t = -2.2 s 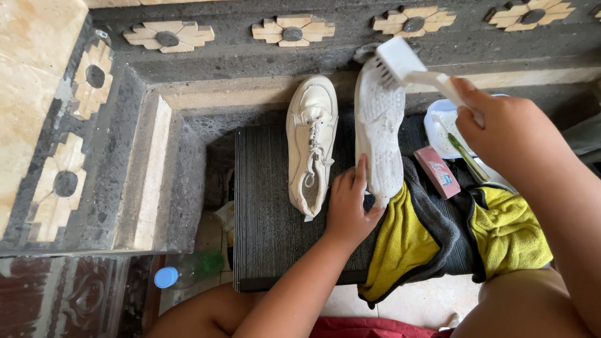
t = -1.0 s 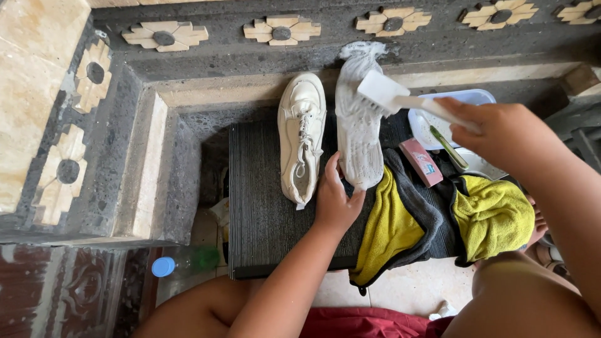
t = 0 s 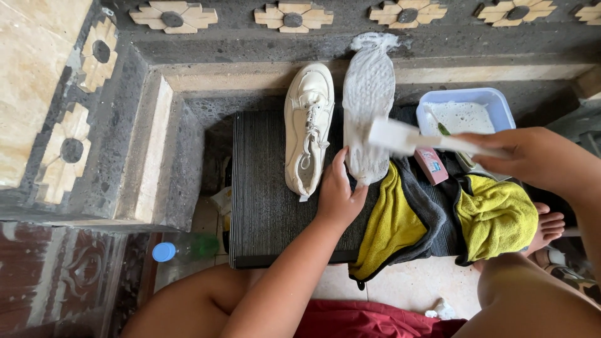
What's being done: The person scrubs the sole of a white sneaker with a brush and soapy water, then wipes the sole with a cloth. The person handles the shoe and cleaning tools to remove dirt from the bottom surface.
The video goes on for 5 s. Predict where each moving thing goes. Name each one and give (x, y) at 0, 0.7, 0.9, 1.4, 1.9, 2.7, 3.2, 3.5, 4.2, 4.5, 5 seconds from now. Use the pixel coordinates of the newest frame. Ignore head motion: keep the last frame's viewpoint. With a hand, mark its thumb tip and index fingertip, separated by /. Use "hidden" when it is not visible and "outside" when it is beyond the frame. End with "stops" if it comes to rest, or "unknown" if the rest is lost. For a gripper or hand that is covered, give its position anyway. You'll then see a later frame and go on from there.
white sneaker with soapy sole: (368, 115) (370, 114) (371, 114) (371, 113) (370, 108) (374, 116) (378, 108) (379, 109) (370, 115) (372, 116) (379, 125)
white long-handled scrub brush: (427, 142) (426, 142) (441, 142) (421, 140) (414, 125) (428, 121) (435, 152) (435, 152) (431, 119) (431, 107) (420, 91)
left hand: (362, 182)/(345, 149) (361, 183)/(346, 149) (364, 181)/(348, 149) (363, 181)/(347, 150) (362, 181)/(346, 148) (364, 174)/(349, 148) (364, 173)/(352, 147) (360, 177)/(351, 144) (366, 178)/(350, 147) (369, 177)/(352, 147) (381, 186)/(364, 158)
right hand: (482, 159)/(459, 137) (478, 165)/(457, 143) (495, 159)/(468, 133) (469, 152)/(445, 130) (458, 149)/(439, 124) (465, 155)/(453, 126) (475, 165)/(460, 142) (472, 179)/(452, 153) (472, 144)/(455, 115) (475, 133)/(470, 109) (463, 125)/(454, 92)

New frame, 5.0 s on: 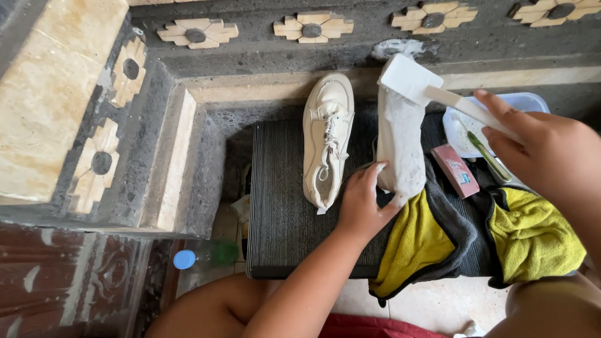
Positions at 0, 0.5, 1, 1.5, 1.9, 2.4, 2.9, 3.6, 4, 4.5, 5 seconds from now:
white sneaker with soapy sole: (401, 131) (391, 123) (396, 123) (398, 129) (397, 129) (396, 125) (399, 118) (403, 118) (389, 122) (403, 121) (401, 145)
white long-handled scrub brush: (445, 97) (450, 148) (449, 161) (483, 105) (466, 113) (468, 124) (443, 198) (444, 188) (481, 166) (451, 159) (450, 137)
left hand: (403, 195)/(385, 165) (385, 195)/(367, 174) (382, 194)/(368, 169) (399, 194)/(368, 164) (385, 189)/(368, 159) (390, 188)/(370, 159) (391, 198)/(366, 152) (394, 189)/(366, 156) (366, 174)/(385, 161) (382, 184)/(412, 182) (375, 178)/(405, 173)
right hand: (493, 132)/(483, 97) (524, 174)/(488, 145) (518, 187)/(481, 156) (531, 148)/(520, 111) (523, 148)/(511, 110) (523, 164)/(506, 128) (509, 229)/(476, 200) (506, 213)/(479, 188) (539, 203)/(530, 166) (506, 201)/(489, 164) (499, 176)/(490, 139)

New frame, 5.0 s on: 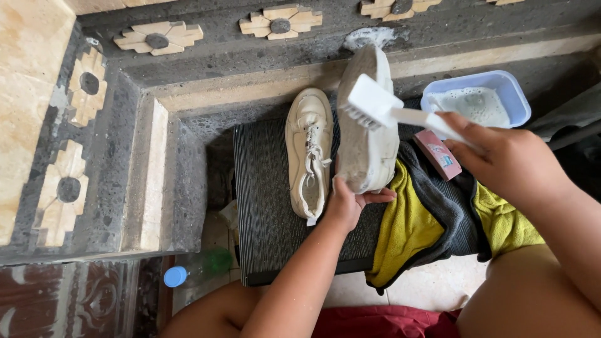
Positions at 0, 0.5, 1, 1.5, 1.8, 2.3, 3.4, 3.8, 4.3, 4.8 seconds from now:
white sneaker with soapy sole: (367, 130) (368, 126) (372, 124) (378, 126) (379, 123) (374, 124) (364, 119) (367, 119) (368, 107) (368, 109)
white long-handled scrub brush: (409, 116) (420, 117) (424, 101) (394, 105) (430, 94) (449, 75) (425, 98) (435, 120) (417, 154) (406, 152)
left hand: (344, 165)/(374, 157) (348, 166)/(375, 159) (361, 166)/(366, 149) (387, 191)/(360, 141) (392, 185)/(360, 148) (376, 187)/(349, 153) (360, 179)/(346, 153) (356, 169)/(347, 145) (392, 180)/(335, 139) (396, 177)/(342, 139)
right hand: (458, 149)/(446, 114) (472, 148)/(456, 117) (473, 128)/(463, 100) (445, 137)/(431, 94) (479, 142)/(465, 96) (489, 123)/(482, 82) (466, 133)/(457, 101) (486, 160)/(468, 122) (474, 187)/(445, 152) (466, 181)/(441, 148)

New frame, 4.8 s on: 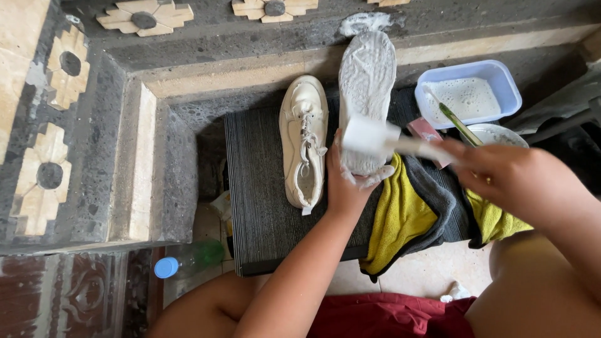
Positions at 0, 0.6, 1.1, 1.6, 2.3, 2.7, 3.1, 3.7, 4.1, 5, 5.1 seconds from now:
white sneaker with soapy sole: (366, 101) (364, 108) (367, 106) (367, 114) (372, 105) (367, 103) (369, 103) (368, 103) stops
white long-handled scrub brush: (404, 146) (418, 71) (415, 100) (395, 106) (395, 52) (399, 137) (396, 48) (397, 96) (408, 67) (394, 65) (393, 111)
right hand: (464, 175)/(440, 142) (465, 102)/(450, 70) (472, 121)/(448, 95) (445, 145)/(422, 108) (422, 106)/(427, 60) (442, 202)/(418, 146) (414, 98)/(422, 56) (424, 155)/(420, 109) (420, 132)/(434, 78) (406, 130)/(408, 78) (422, 183)/(415, 122)

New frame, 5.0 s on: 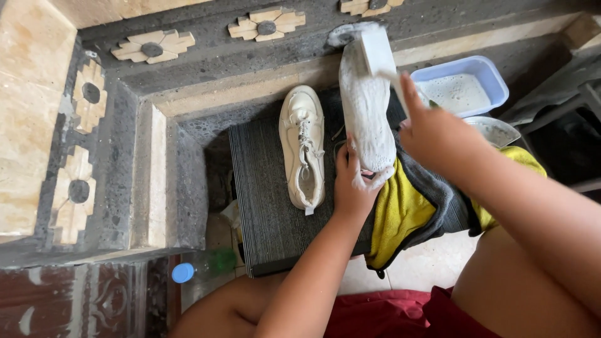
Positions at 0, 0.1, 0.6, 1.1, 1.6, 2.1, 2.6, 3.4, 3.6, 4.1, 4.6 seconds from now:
white long-handled scrub brush: (389, 72) (391, 117) (387, 63) (407, 97) (404, 99) (401, 106) (400, 97) (473, 101) (468, 103) (470, 104) (468, 98)
yellow and gray cloth: (404, 208) (404, 208) (404, 208) (404, 208) (404, 208) (404, 208) (404, 208) (404, 208) (404, 208) (414, 183) (401, 171)
left hand: (390, 169)/(350, 136) (391, 170)/(350, 136) (391, 171)/(351, 136) (389, 173)/(349, 135) (390, 175)/(350, 137) (389, 171)/(337, 140) (389, 173)/(336, 140) (386, 168)/(340, 141) (397, 174)/(381, 151) (432, 213)/(401, 179) (405, 184)/(398, 196)
right hand: (405, 134)/(404, 84) (426, 185)/(414, 125) (407, 113)/(412, 64) (453, 152)/(439, 101) (437, 144)/(433, 103) (431, 157)/(429, 112) (456, 135)/(438, 106) (502, 125)/(490, 101) (498, 130)/(483, 107) (482, 137)/(482, 104) (458, 130)/(456, 92)

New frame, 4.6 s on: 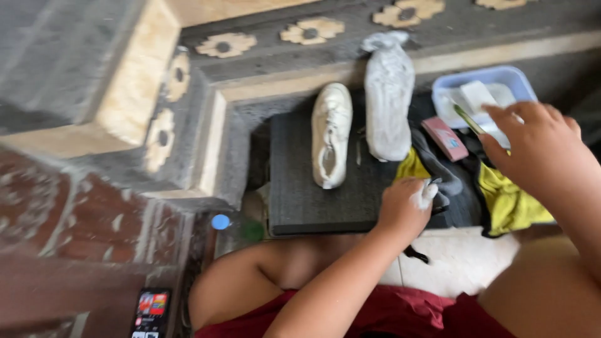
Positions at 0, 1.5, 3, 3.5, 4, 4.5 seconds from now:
white long-handled scrub brush: (488, 105) outside stops
yellow and gray cloth: (424, 171) (473, 157) outside (459, 193) (498, 159) (572, 208)
left hand: (431, 188)/(424, 199) (417, 147)/(409, 107) (490, 197)/(500, 136) (449, 203)/(444, 112) (473, 207)/(464, 148) (443, 202)/(393, 162)
right hand: (486, 139)/(487, 104) (430, 196)/(432, 194) (373, 153)/(417, 187) (448, 198)/(452, 182) (488, 202)/(482, 199) outside/(594, 179)

